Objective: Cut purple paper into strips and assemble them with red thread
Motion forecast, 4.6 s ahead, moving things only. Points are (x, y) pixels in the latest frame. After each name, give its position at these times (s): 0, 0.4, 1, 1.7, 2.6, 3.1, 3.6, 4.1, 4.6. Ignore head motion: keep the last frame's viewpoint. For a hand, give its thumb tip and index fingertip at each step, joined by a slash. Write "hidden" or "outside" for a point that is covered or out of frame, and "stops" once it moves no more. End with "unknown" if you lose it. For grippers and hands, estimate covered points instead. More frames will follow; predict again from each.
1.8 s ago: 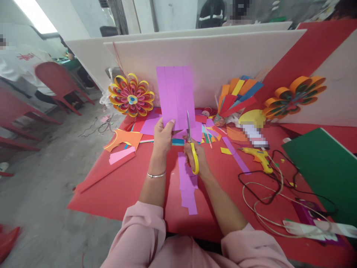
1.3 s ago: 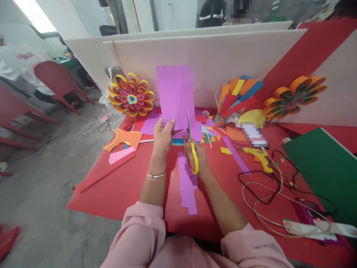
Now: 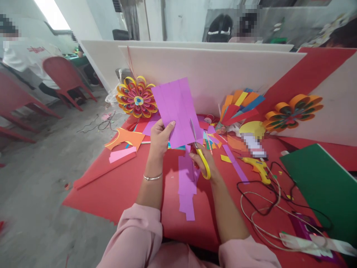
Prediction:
purple paper sheet: (177, 112) (180, 113) (180, 114) (179, 115) (179, 117) (182, 120) stops
left hand: (176, 121)/(174, 119) (178, 122)/(175, 121) (178, 123)/(176, 121) (178, 122)/(175, 121) (177, 120)/(173, 120) (180, 123)/(177, 122) (181, 126)/(181, 124) stops
right hand: (189, 154)/(187, 148) (189, 153)/(193, 155) (190, 152)/(193, 155) (190, 152)/(191, 154) (192, 148)/(195, 133) (193, 155)/(192, 151) (193, 155)/(193, 153) stops

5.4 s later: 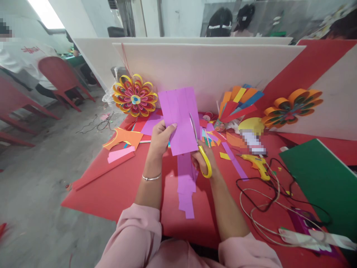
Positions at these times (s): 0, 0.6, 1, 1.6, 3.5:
purple paper sheet: (180, 121) (178, 130) (181, 131) (181, 131) (183, 141)

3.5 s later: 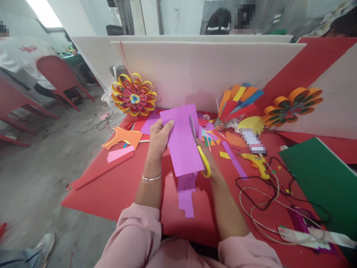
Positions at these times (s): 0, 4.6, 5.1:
purple paper sheet: (182, 140) (186, 147) (187, 147)
left hand: (175, 119)/(175, 122) (180, 122)/(179, 127) (182, 123)/(180, 127)

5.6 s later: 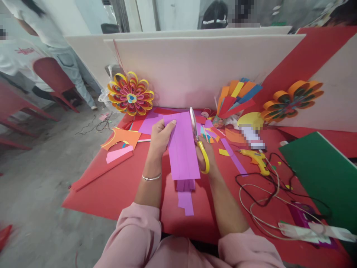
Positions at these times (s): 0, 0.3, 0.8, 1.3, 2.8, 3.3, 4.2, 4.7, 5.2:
purple paper sheet: (182, 145) (182, 140) (212, 117) (167, 110) (160, 135) (160, 135) (162, 137) stops
yellow-handled scissors: (203, 137) (204, 136) (232, 131) (192, 149) (181, 204) (178, 198) (179, 196) (180, 194) (181, 193)
left hand: (178, 120)/(176, 124) (176, 117)/(174, 121) (201, 137)/(193, 142) (168, 129)/(166, 137) (159, 172)/(154, 184) (158, 168)/(155, 179) (160, 170)/(159, 178) (160, 169)/(160, 177) (161, 167)/(162, 175)

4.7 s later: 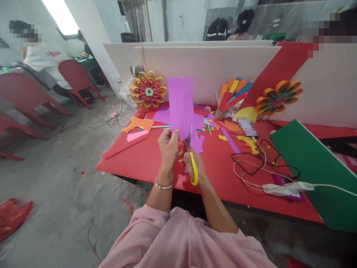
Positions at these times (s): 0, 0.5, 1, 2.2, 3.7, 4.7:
purple paper sheet: (181, 108) (182, 108) (182, 108) (183, 110) (185, 116) (181, 118)
left hand: (178, 129)/(177, 135) (179, 128)/(178, 134) (180, 128)/(179, 133) (180, 129)/(179, 134) (182, 121)/(176, 127) (178, 121)/(175, 125)

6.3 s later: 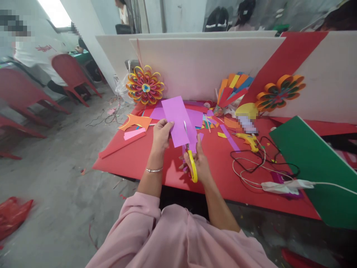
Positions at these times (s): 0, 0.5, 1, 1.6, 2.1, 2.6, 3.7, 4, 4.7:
purple paper sheet: (179, 122) (163, 111) (182, 121) (177, 121) (175, 121) (184, 127) (184, 130) stops
yellow-handled scissors: (189, 150) (186, 159) (206, 130) (201, 150) (195, 157) (195, 152) (194, 153) stops
left hand: (176, 121)/(170, 125) (161, 112)/(157, 118) (180, 120)/(177, 124) (175, 122)/(174, 124) (172, 123)/(174, 123) (181, 128)/(180, 130) (185, 134)/(183, 133) (184, 135)/(181, 134) (184, 136)/(182, 135)
right hand: (181, 155)/(192, 138) (182, 168)/(183, 154) (193, 136)/(199, 128) (191, 155)/(192, 145) (191, 167)/(187, 158) (191, 163)/(188, 155) (184, 155)/(187, 158) (184, 156)/(187, 158) (185, 158)/(184, 154)

